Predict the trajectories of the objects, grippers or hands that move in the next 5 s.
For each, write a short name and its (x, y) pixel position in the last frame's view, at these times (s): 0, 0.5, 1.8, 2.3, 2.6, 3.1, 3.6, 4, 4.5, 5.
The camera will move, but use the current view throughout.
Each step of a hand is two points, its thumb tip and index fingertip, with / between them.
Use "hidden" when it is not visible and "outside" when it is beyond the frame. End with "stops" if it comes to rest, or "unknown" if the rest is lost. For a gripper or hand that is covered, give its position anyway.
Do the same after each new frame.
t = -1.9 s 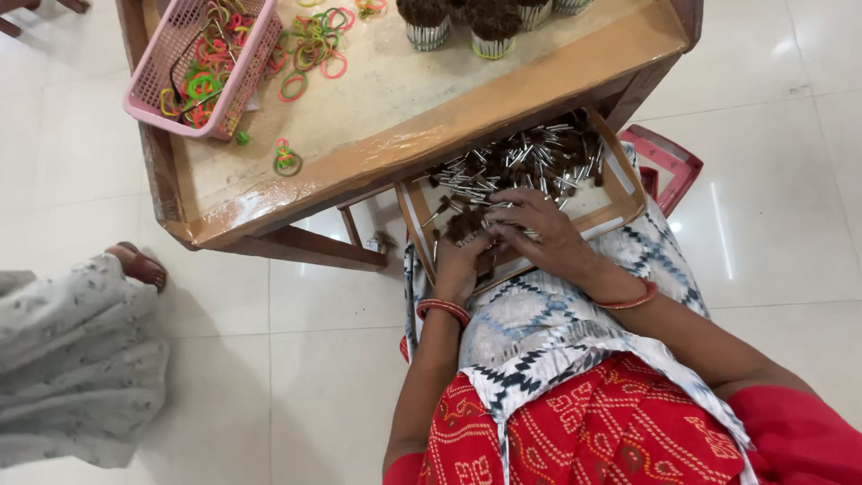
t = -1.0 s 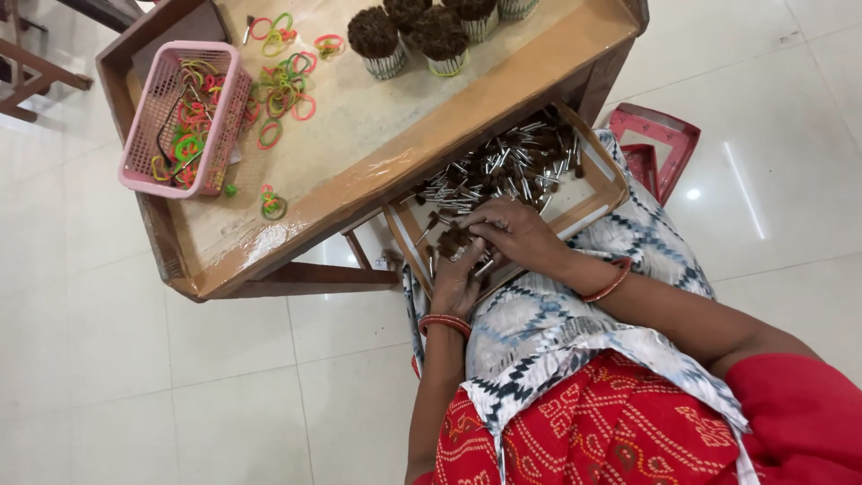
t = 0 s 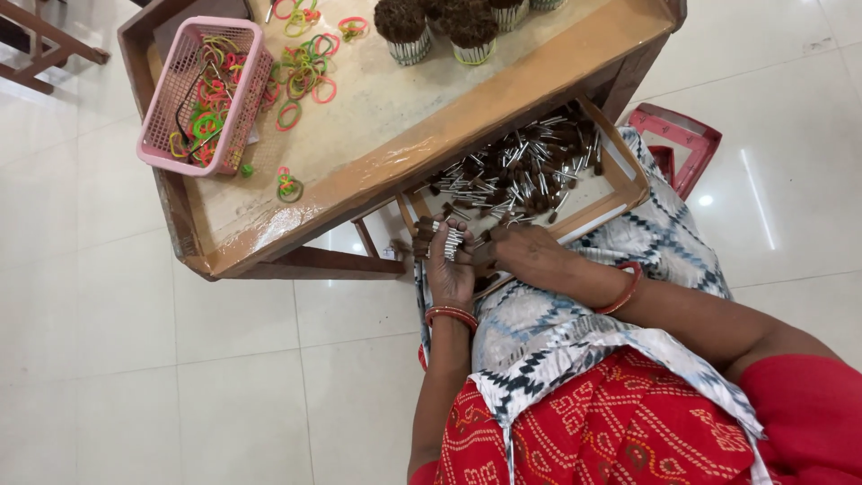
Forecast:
bundle of brown brush heads with metal ferrules: (446, 240) (464, 239) (486, 267) (470, 241) (483, 246) (484, 246) (494, 270) (493, 272) (496, 230) (473, 252)
left hand: (442, 228)/(439, 220) (493, 239)/(486, 224) (501, 255)/(495, 229) (497, 247)/(481, 222) (508, 252)/(492, 223) (509, 252)/(505, 234) (504, 252)/(504, 230) (513, 252)/(508, 230) (525, 269)/(461, 191) (499, 240)/(495, 233)
right hand: (499, 271)/(483, 262) (498, 220)/(495, 219) (488, 288)/(449, 248) (507, 224)/(495, 209) (488, 271)/(466, 227) (506, 208)/(504, 212) (495, 285)/(455, 245) (488, 302)/(451, 254) (481, 199)/(493, 207) (487, 234)/(478, 236)

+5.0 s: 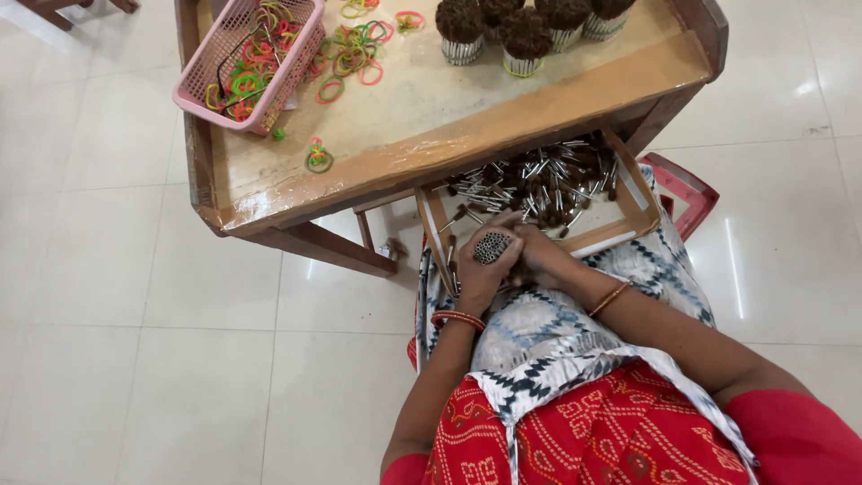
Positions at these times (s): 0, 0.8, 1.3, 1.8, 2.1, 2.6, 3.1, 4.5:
bundle of brown brush heads with metal ferrules: (493, 249) (485, 244) (543, 283) (477, 272) (375, 272) (447, 233) (459, 243) (457, 243)
left hand: (522, 243)/(518, 235) (496, 232)/(500, 227) (559, 303)/(563, 276) (505, 278)/(507, 272) (367, 269)/(368, 261) (444, 219)/(443, 212) (467, 230)/(467, 225) (465, 229)/(463, 223)
right hand: (503, 237)/(494, 238) (512, 252)/(507, 238) (556, 255)/(549, 244) (465, 252)/(457, 246) (477, 265)/(459, 260) (500, 275)/(502, 274) (510, 235)/(514, 229) (505, 230)/(508, 224)

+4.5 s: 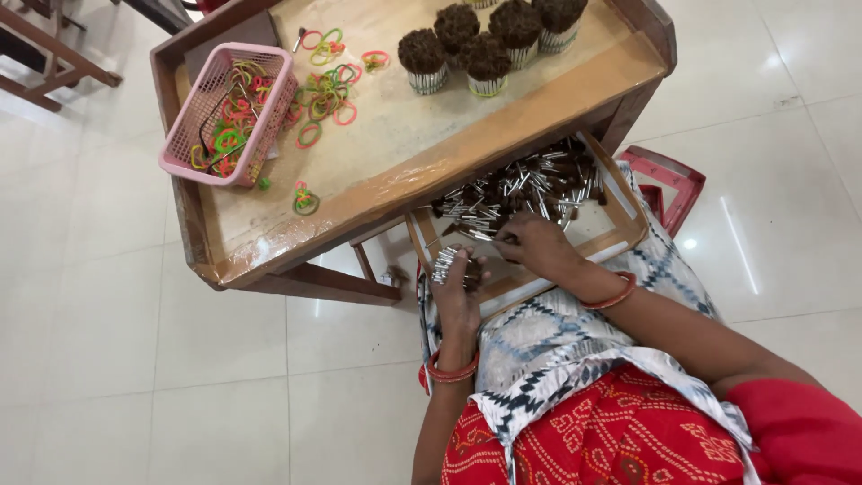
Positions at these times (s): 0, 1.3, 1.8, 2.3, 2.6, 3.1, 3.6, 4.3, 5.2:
bundle of brown brush heads with metal ferrules: (455, 268) (469, 259) (483, 262) (478, 259) (486, 260) (469, 259) (472, 258) (497, 284) (491, 263)
left hand: (461, 254)/(459, 247) (473, 245)/(471, 239) (484, 250)/(496, 249) (490, 249)/(490, 243) (509, 255)/(508, 243) (473, 249)/(474, 247) (474, 248)/(474, 249) (508, 266)/(505, 247) (504, 253)/(505, 250)
right hand: (500, 249)/(503, 243) (531, 257)/(534, 255) (516, 280)/(497, 264) (513, 256)/(506, 239) (513, 245)/(505, 238) (514, 269)/(501, 262) (532, 262)/(499, 253) (504, 306)/(479, 259) (550, 219)/(561, 221)

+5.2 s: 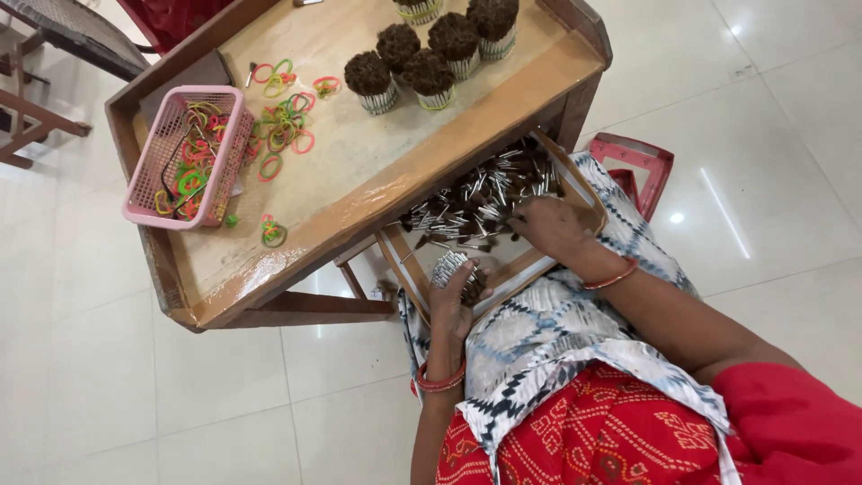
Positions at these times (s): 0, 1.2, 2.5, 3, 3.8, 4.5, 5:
bundle of brown brush heads with metal ferrules: (458, 275) (461, 281) (453, 288) (445, 282) (443, 276) (464, 286) (437, 281)
left hand: (469, 263)/(471, 260) (482, 281)/(480, 271) (474, 285)/(473, 265) (447, 271)/(450, 257) (459, 270)/(457, 262) (485, 293)/(485, 280) (450, 274)/(457, 268)
right hand: (512, 223)/(523, 223) (472, 237)/(466, 237) (463, 320)/(423, 274) (466, 319)/(434, 263) (465, 278)/(472, 274) (457, 233)/(463, 222) (472, 248)/(478, 240)

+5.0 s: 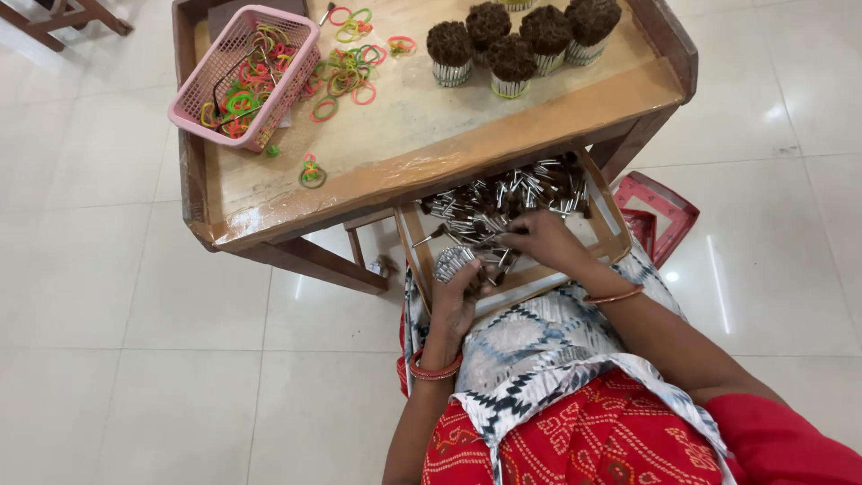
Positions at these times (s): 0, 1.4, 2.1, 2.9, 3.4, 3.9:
left hand: (475, 263)/(482, 260) (452, 257)/(457, 254) (489, 280)/(491, 264) (493, 281)/(488, 264) (472, 261)/(468, 255) (452, 256)/(459, 254)
right hand: (502, 244)/(508, 238) (492, 269)/(477, 252) (480, 292)/(470, 237) (489, 248)/(484, 234) (485, 281)/(483, 271) (483, 285)/(457, 274)

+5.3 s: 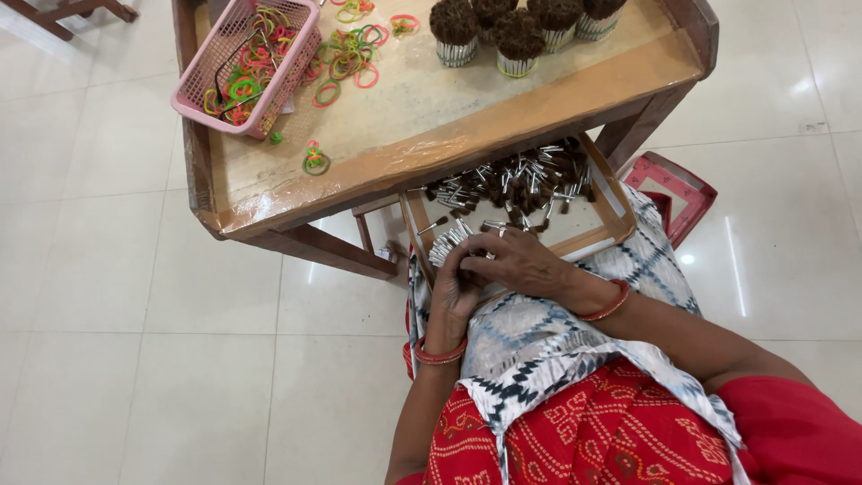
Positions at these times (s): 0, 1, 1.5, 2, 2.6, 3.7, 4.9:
bundle of brown brush heads with metal ferrules: (455, 249) (465, 250) (486, 276) (487, 282) (487, 261) (458, 255) (489, 255)
dark green rubber band: (317, 163) (317, 163) (317, 163) (317, 163) (317, 163) (470, 202) (480, 260)
left hand: (461, 244)/(469, 243) (492, 253)/(489, 241) (502, 268)/(497, 240) (499, 265)/(495, 242) (508, 260)/(506, 245) (471, 253)/(482, 244) (502, 260)/(471, 226)
right hand: (482, 272)/(468, 262) (495, 240)/(490, 235) (491, 297)/(454, 259) (496, 301)/(457, 266) (405, 210)/(393, 197) (481, 199)/(472, 210) (484, 285)/(479, 225)

